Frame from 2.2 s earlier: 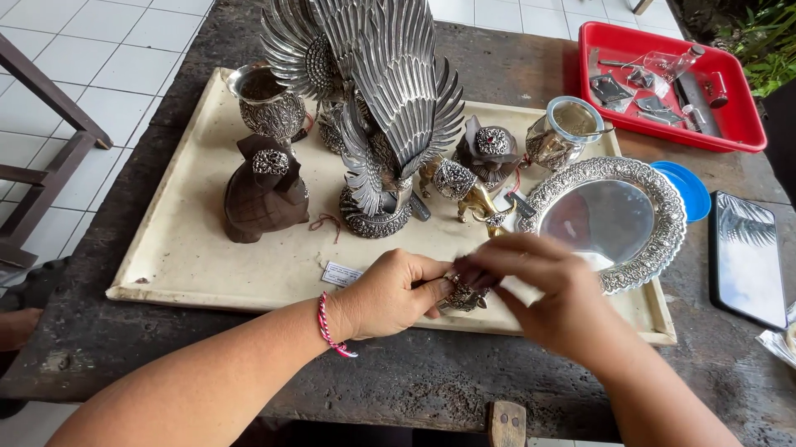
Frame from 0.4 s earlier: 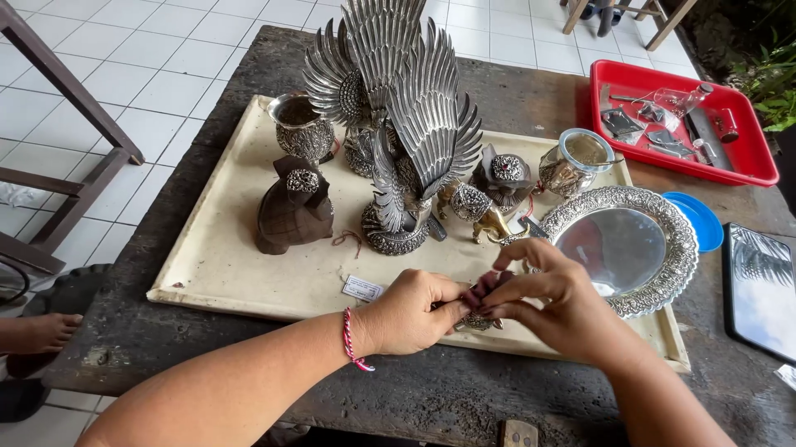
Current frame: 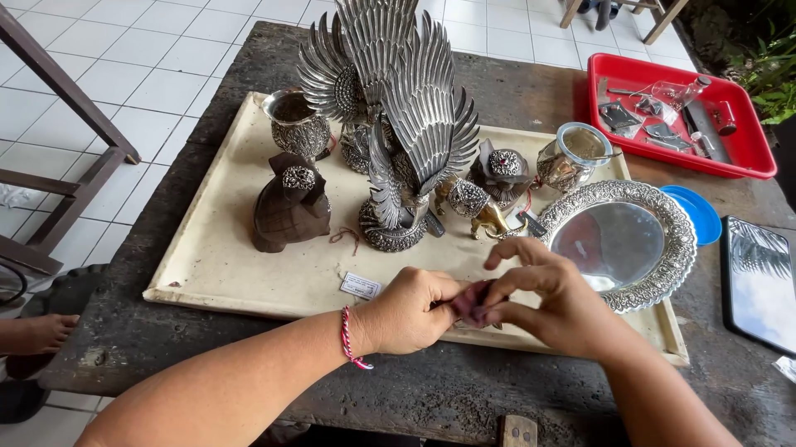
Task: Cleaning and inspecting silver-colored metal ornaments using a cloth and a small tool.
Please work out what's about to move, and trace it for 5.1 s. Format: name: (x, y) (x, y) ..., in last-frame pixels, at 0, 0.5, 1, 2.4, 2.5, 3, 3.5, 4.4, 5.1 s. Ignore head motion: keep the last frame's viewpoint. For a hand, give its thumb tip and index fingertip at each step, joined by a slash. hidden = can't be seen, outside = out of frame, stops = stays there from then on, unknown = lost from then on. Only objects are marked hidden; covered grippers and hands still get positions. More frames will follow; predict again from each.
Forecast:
ornate round silver lid: (470, 315) (477, 313) (476, 310) (469, 315) (480, 312) (479, 310) (477, 281) (459, 274) (457, 274)
maroon polishing cloth: (474, 302) (487, 293) (489, 288) (480, 301) (484, 292) (492, 290) (509, 266) (478, 274) (485, 282)
left hand: (471, 300)/(469, 318) (466, 304)/(447, 321) (463, 298)/(462, 313) (471, 303)/(466, 323) (464, 303)/(455, 321) (463, 296)/(461, 317) (466, 278)/(484, 271) (469, 277)/(467, 281) (465, 280)/(461, 281)
right hand: (483, 317)/(484, 309) (501, 296)/(497, 293) (498, 302)/(499, 300) (475, 317)/(478, 315) (492, 305)/(495, 302) (503, 299)/(507, 297) (520, 278)/(519, 275) (469, 277)/(477, 273) (479, 279)/(471, 274)

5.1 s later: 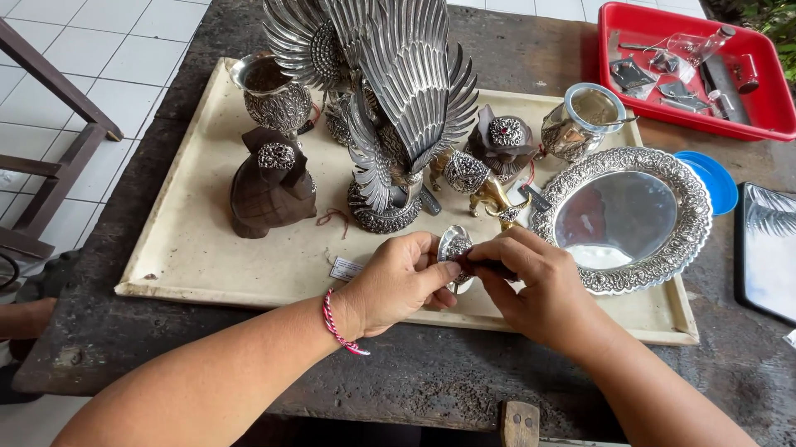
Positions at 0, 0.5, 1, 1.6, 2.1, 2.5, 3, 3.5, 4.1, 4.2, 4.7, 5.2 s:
ornate round silver lid: (455, 256) (464, 254) (479, 259) (476, 286) (495, 296) (488, 306) (487, 307) (483, 291) (479, 275) (478, 274) (491, 298) (491, 304)
maroon polishing cloth: (486, 266) (505, 243) (488, 288) (493, 265) (475, 298) (491, 285) (480, 292) (511, 270) (521, 265) (510, 271) stops
left hand: (464, 263)/(460, 262) (462, 258)/(464, 255) (464, 278)/(472, 276) (473, 296)/(477, 291) (480, 307)/(482, 301) (483, 306)/(484, 298) (492, 296)/(494, 292) (480, 301)/(485, 296) (470, 280)/(476, 277) (468, 278)/(474, 276) (489, 287)/(506, 285) (487, 287)/(505, 285)
right hand: (479, 262)/(471, 257) (505, 236)/(503, 235) (473, 294)/(483, 241) (487, 279)/(493, 269) (466, 316)/(469, 264) (477, 288)/(475, 270) (474, 286)/(479, 271) (489, 274)/(492, 267) (497, 260)/(514, 244) (499, 264)/(510, 255) (492, 281)/(499, 270) (497, 284)/(514, 275)

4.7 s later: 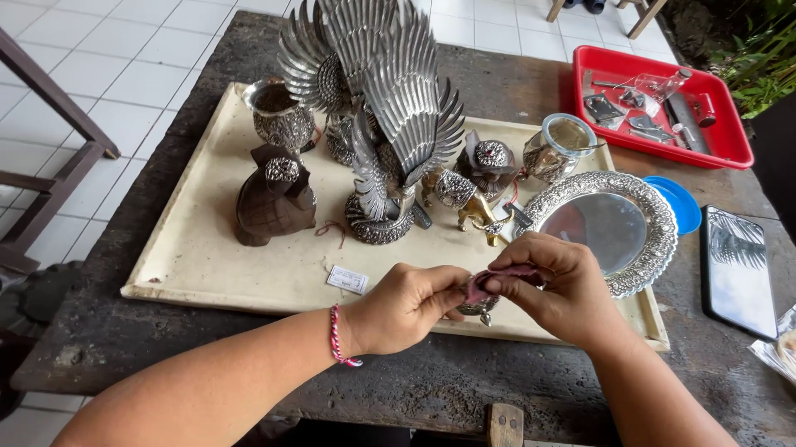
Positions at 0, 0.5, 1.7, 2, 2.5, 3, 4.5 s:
ornate round silver lid: (476, 300) (476, 305) (471, 314) (474, 309) (470, 312) (464, 292) (460, 297)
maroon polishing cloth: (495, 281) (491, 282) (482, 288) (489, 289) (487, 283) (520, 298) (481, 280)
left hand: (474, 290)/(490, 289) (473, 290)/(489, 289) (468, 291)/(482, 297) (467, 292)/(477, 306) (463, 294)/(478, 301) (460, 280)/(464, 296) (449, 263)/(459, 288)
right hand: (477, 285)/(484, 275) (482, 289)/(498, 280) (462, 315)/(479, 278) (462, 329)/(469, 285) (463, 313)/(468, 278) (507, 301)/(513, 296) (470, 279)/(460, 255)

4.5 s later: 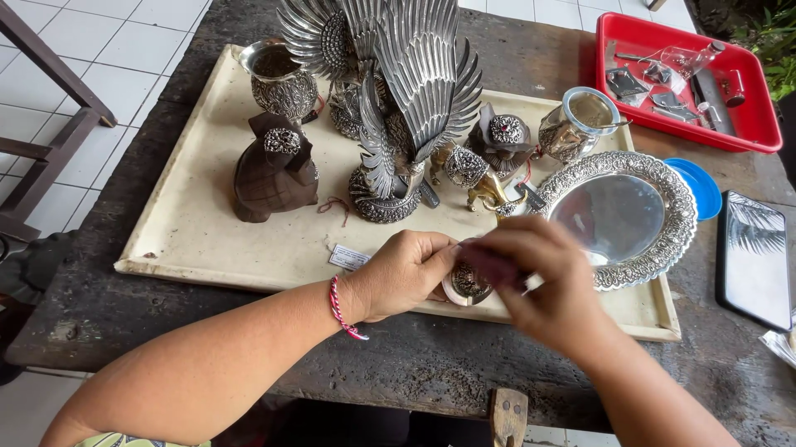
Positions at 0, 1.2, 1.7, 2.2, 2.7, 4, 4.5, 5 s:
ornate round silver lid: (468, 281) (456, 251) (451, 266) (457, 270) (444, 271) (452, 264) stops
maroon polishing cloth: (493, 266) (450, 282) (464, 288) (464, 302) (462, 278) (484, 234) (466, 246) (466, 250)
left hand: (458, 246)/(467, 272) (437, 225)/(427, 257) (439, 234)/(424, 268) (446, 242)/(433, 276) (435, 234)/(422, 271) (446, 237)/(442, 259) (449, 236)/(443, 258) (454, 240)/(450, 261)
right hand: (481, 263)/(472, 238) (457, 289)/(461, 267) (457, 301)/(470, 260) (467, 312)/(464, 284) (460, 300)/(467, 298) (499, 235)/(503, 246) (468, 259)/(484, 271) (471, 265)/(487, 280)

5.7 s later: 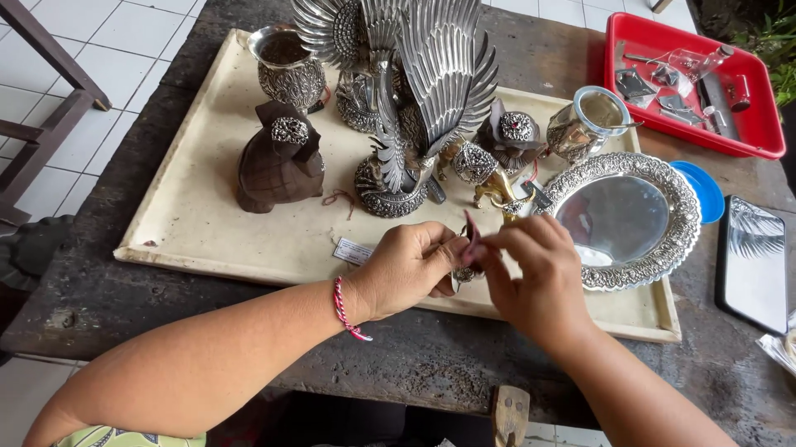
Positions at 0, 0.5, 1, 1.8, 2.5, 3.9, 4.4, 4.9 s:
ornate round silver lid: (465, 264) (463, 267) (465, 270) (467, 249) (470, 274) (428, 234) (411, 236) (413, 242)
maroon polishing cloth: (473, 242) (473, 231) (474, 231) (480, 258) (507, 236) (591, 194) (615, 170) (622, 137)
left hand: (467, 245)/(468, 259) (468, 236)/(467, 263) (455, 232)/(453, 259) (446, 228)/(443, 255) (454, 237)/(458, 267) (423, 215)/(398, 237) (397, 221)/(377, 232) (422, 233)/(384, 235)
right hand: (476, 245)/(483, 246) (480, 241)/(486, 249) (486, 236)/(494, 244) (490, 255)/(498, 257) (516, 241)/(513, 244) (605, 195)/(601, 194) (643, 168)/(631, 155) (642, 113)/(634, 121)

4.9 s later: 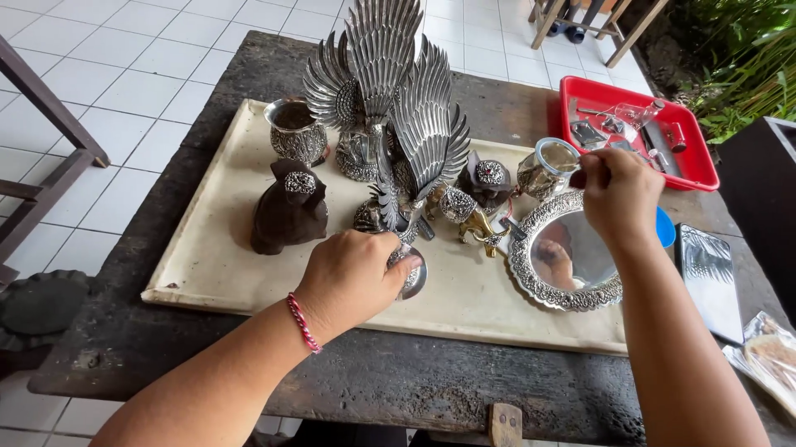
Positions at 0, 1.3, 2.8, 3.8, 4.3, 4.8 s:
maroon polishing cloth: (580, 178) (476, 280) (472, 279) (552, 228) (482, 271) (468, 274)
small silver spoon: (575, 165) (459, 283) (480, 263) (477, 268) (465, 286) (453, 284)
left hand: (416, 264)/(382, 268) (456, 301)/(455, 310) (460, 289)/(451, 314) (457, 291)/(465, 300) (459, 289)/(445, 310) (448, 281)/(453, 303)
right hand: (593, 158)/(587, 164) (469, 277)/(473, 263) (475, 274)/(475, 234) (556, 241)/(558, 223) (471, 285)/(475, 263) (466, 281)/(467, 245)

